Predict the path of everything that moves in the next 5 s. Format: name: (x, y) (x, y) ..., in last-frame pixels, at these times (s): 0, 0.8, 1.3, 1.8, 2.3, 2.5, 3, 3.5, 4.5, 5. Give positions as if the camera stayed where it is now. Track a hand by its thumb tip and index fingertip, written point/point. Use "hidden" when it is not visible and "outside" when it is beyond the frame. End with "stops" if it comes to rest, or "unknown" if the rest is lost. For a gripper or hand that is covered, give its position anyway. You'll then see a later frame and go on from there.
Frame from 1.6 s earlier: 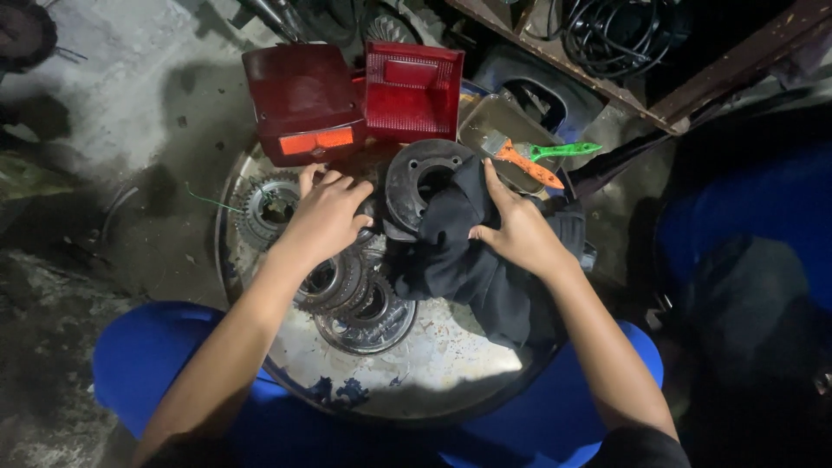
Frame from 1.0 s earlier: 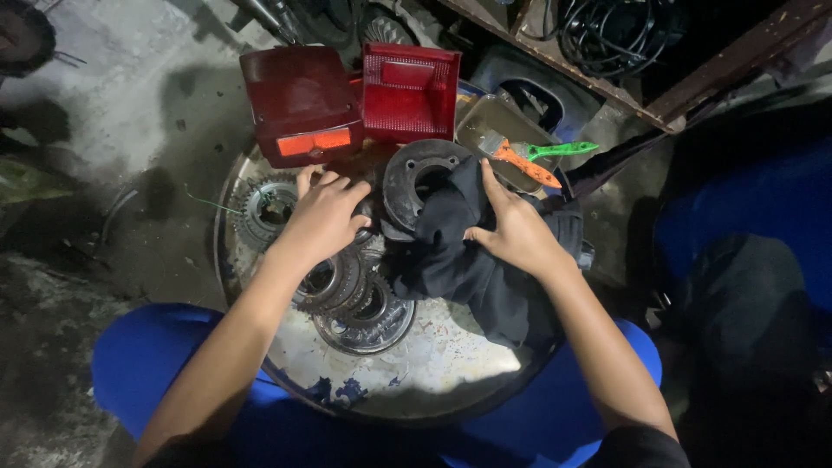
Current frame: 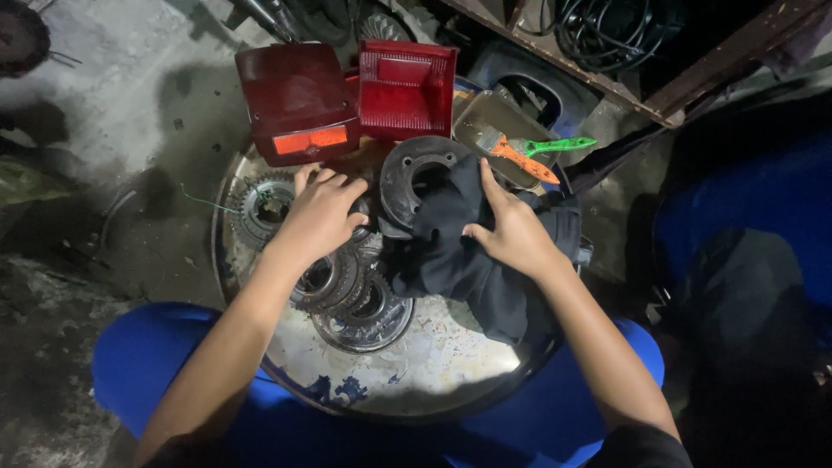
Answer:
right hand: (464, 232)/(482, 160) (462, 235)/(482, 157) (473, 217)/(476, 176) (451, 230)/(463, 179) (451, 228)/(461, 173) (452, 248)/(460, 176) (449, 243)/(457, 176) (452, 258)/(462, 196) (439, 219)/(456, 167) (435, 220)/(449, 163)

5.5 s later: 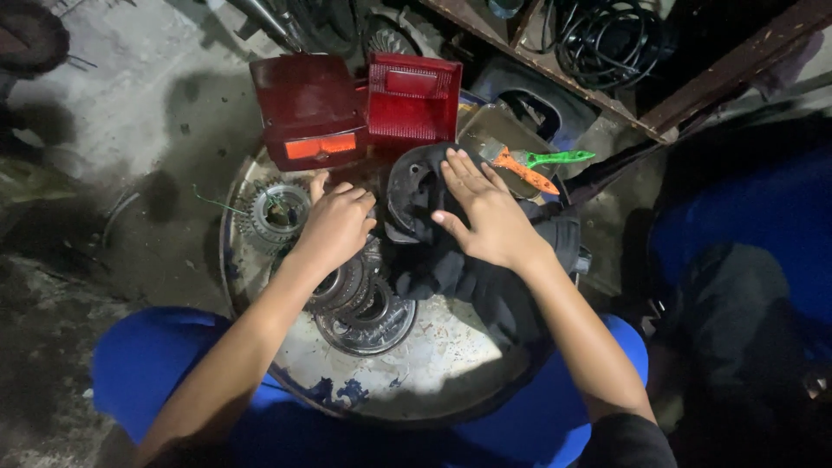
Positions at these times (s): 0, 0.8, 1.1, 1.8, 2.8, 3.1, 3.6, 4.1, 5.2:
black cloth rag: (481, 252) (480, 232) (483, 237) (495, 255) (479, 237) (481, 235) (477, 232) (479, 235) (490, 252)
right hand: (432, 217)/(443, 165) (389, 256)/(388, 192) (398, 279)/(392, 215) (451, 263)/(462, 202) (401, 239)/(407, 182) (393, 252)/(392, 191) (399, 213)/(403, 166) (407, 211)/(410, 166) (446, 277)/(459, 217)

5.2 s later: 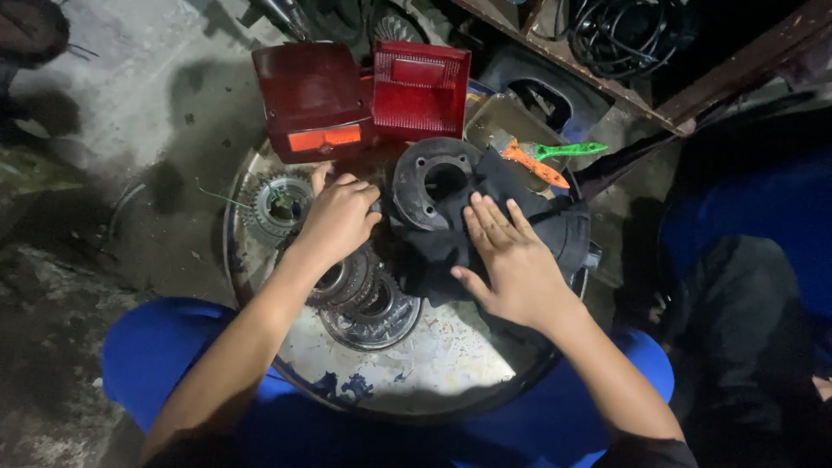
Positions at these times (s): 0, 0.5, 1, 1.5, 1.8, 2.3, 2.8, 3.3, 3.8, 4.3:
black cloth rag: (497, 247) (498, 245) (492, 243) (486, 236) (485, 236) stops
left hand: (376, 215)/(374, 198) (377, 216)/(374, 198) (376, 216)/(375, 199) (371, 216)/(375, 199) (368, 214)/(371, 202) (368, 216)/(373, 202) (363, 222)/(360, 218) (357, 220)/(359, 219) (358, 217)/(358, 221) (360, 217)/(361, 211)
right hand: (451, 272)/(465, 211) (470, 233)/(484, 187) (451, 214)/(466, 169) (426, 205)/(437, 156) (423, 205)/(431, 156) (419, 197)/(434, 149) (392, 231)/(401, 172) (408, 221)/(408, 170) (407, 221)/(403, 172) (403, 234)/(401, 180)

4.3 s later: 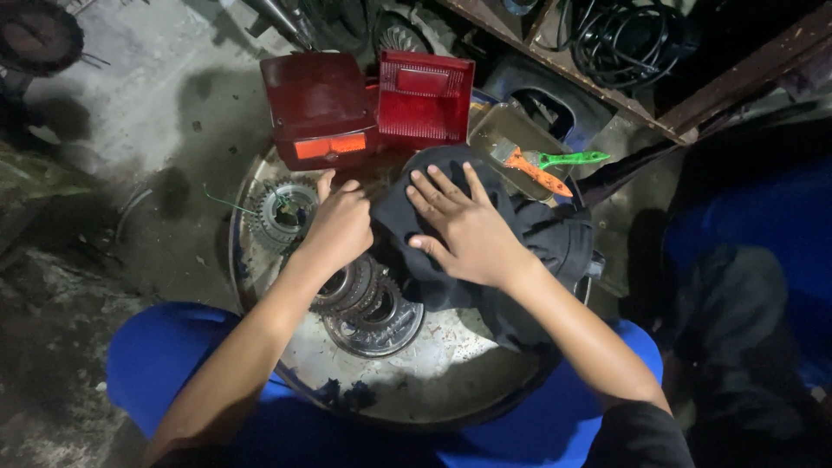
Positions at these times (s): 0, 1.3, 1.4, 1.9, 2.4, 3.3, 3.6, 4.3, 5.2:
black cloth rag: (484, 242) (502, 250) (499, 248) (492, 240) (490, 241) (500, 248) (501, 256) (489, 243) (486, 237)
left hand: (364, 225)/(366, 219) (379, 224)/(377, 207) (379, 222)/(378, 207) (370, 224)/(379, 203) (372, 221)/(376, 210) (378, 223)/(379, 207) (381, 220)/(377, 205) (376, 221)/(373, 210) (368, 216)/(373, 210)
right hand: (408, 242)/(406, 189) (453, 223)/(466, 170) (442, 212)/(453, 162) (406, 233)/(415, 174) (418, 211)/(438, 163) (438, 292)/(448, 226) (449, 264)/(467, 205) (418, 212)/(433, 159) (399, 270)/(405, 200)

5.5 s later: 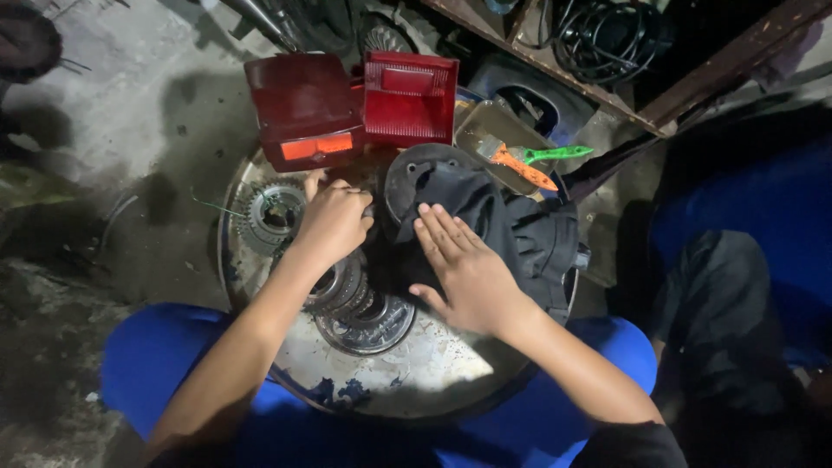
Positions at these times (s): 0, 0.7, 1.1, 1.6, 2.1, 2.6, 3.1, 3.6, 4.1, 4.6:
black cloth rag: (486, 242) (488, 256) (477, 242) (471, 234) (482, 240) (481, 251) (471, 229) (482, 244) (482, 236) (488, 232)
right hand: (410, 293)/(420, 225) (435, 229)/(455, 174) (398, 216)/(416, 158) (382, 254)/(392, 187) (425, 302)/(422, 227) (442, 217)/(448, 167) (389, 252)/(393, 193) (428, 238)/(430, 183) (402, 233)/(409, 168) (411, 285)/(403, 207)

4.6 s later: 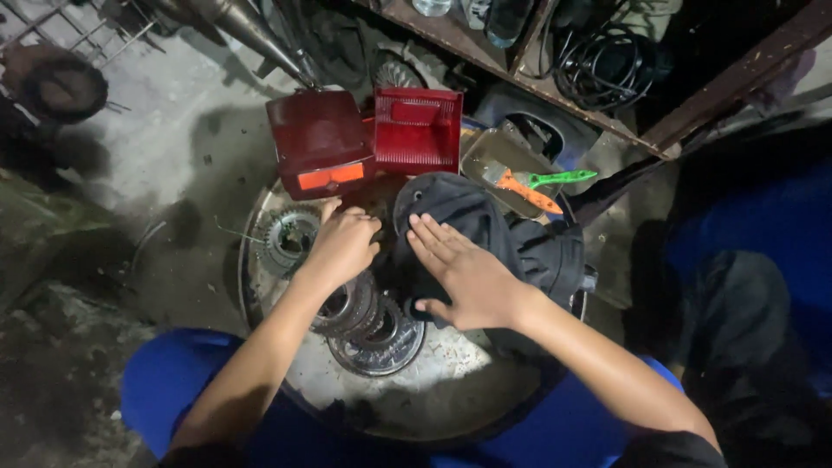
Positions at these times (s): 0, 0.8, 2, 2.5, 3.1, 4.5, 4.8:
black cloth rag: (491, 257) (489, 270) (491, 260) (485, 274) (476, 257) (486, 270) (474, 254)
right hand: (419, 310)/(409, 235) (435, 248)/(445, 194) (435, 325)/(429, 258) (443, 255)/(451, 198) (410, 297)/(401, 232) (426, 244)/(434, 187) (405, 269)/(403, 207)

